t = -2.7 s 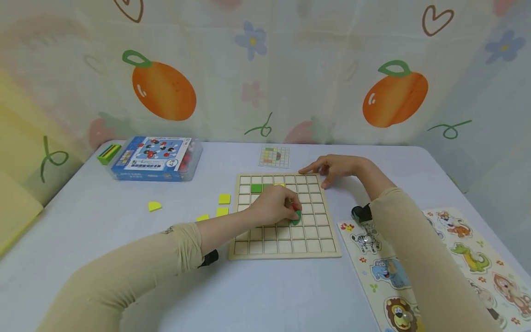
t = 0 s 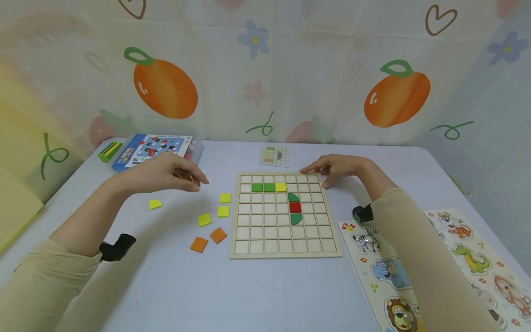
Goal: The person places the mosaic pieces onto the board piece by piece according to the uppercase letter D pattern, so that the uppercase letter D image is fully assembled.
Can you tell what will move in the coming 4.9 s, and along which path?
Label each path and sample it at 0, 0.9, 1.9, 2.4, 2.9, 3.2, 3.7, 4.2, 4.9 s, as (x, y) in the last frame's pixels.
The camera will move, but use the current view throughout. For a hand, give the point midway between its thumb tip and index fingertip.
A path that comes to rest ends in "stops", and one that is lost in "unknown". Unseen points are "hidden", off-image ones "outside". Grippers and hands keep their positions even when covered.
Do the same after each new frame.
yellow quarter-circle tile: (155, 204) (155, 204) (155, 204) (156, 204) (190, 200) (217, 197) (260, 209) (284, 225) (285, 231)
left hand: (199, 189) (156, 204) (155, 206) (157, 206) (187, 203) (216, 203) (260, 209) (280, 222) (282, 230)

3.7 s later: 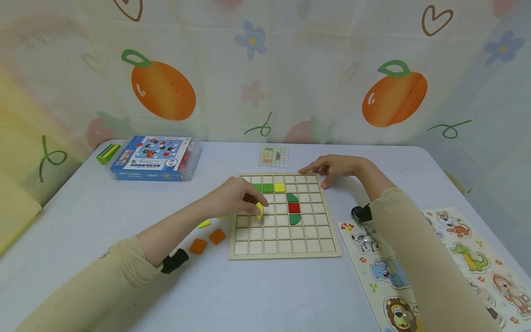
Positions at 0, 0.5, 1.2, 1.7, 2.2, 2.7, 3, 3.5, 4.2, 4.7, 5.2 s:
yellow quarter-circle tile: (259, 210) (282, 225) (283, 232) stops
orange square tile: (217, 237) (217, 237) (217, 237) (217, 237) (217, 237) (217, 237) (217, 237) (217, 237) (218, 237) (224, 232) (255, 221)
left hand: (259, 210) (279, 223) (281, 231) (281, 231) (260, 203) (221, 191) (209, 213) (213, 235) (212, 236) (220, 230) (252, 219)

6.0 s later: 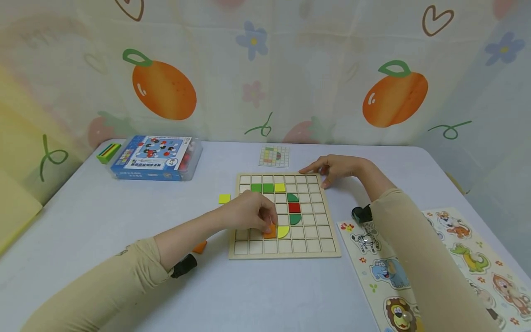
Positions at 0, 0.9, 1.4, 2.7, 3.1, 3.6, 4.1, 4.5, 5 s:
orange square tile: (200, 247) (200, 247) (200, 247) (198, 246) (199, 246) (201, 246) (227, 234) (250, 225) (256, 229)
left hand: (268, 228) (267, 232) (253, 232) (196, 249) (196, 248) (197, 247) (225, 233) (248, 224) (255, 225)

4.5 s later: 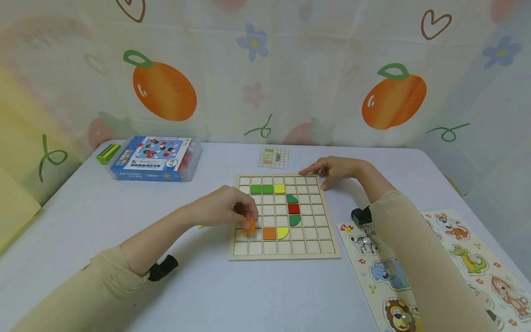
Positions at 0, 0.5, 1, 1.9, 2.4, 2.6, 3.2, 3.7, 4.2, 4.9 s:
left hand: (247, 225) (255, 226) (253, 230) (254, 231) (229, 208) (217, 209) (199, 218) (200, 221) (198, 220) (196, 217)

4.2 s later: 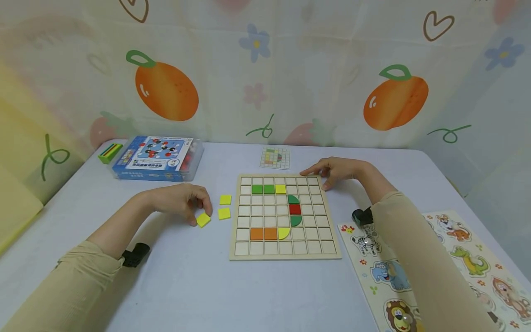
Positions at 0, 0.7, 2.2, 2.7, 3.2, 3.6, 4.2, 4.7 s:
yellow square tile: (203, 219) (204, 218) (257, 220) stops
left hand: (199, 220) (198, 216) (251, 217) (250, 218) (244, 208) (230, 203) (221, 214) (220, 214)

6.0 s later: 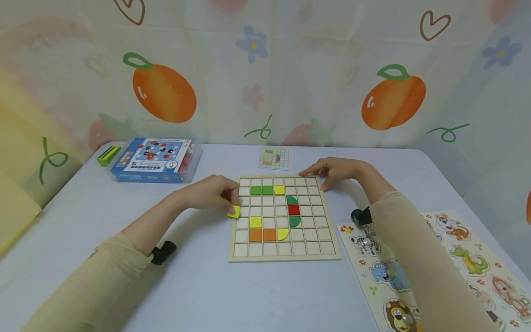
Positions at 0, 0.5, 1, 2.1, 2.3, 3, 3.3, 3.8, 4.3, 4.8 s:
yellow square tile: (234, 211) (251, 205) (256, 210) stops
left hand: (230, 208) (247, 202) (251, 206) (248, 200) (240, 195) (223, 199) (224, 200) (223, 201) (220, 200) (225, 193)

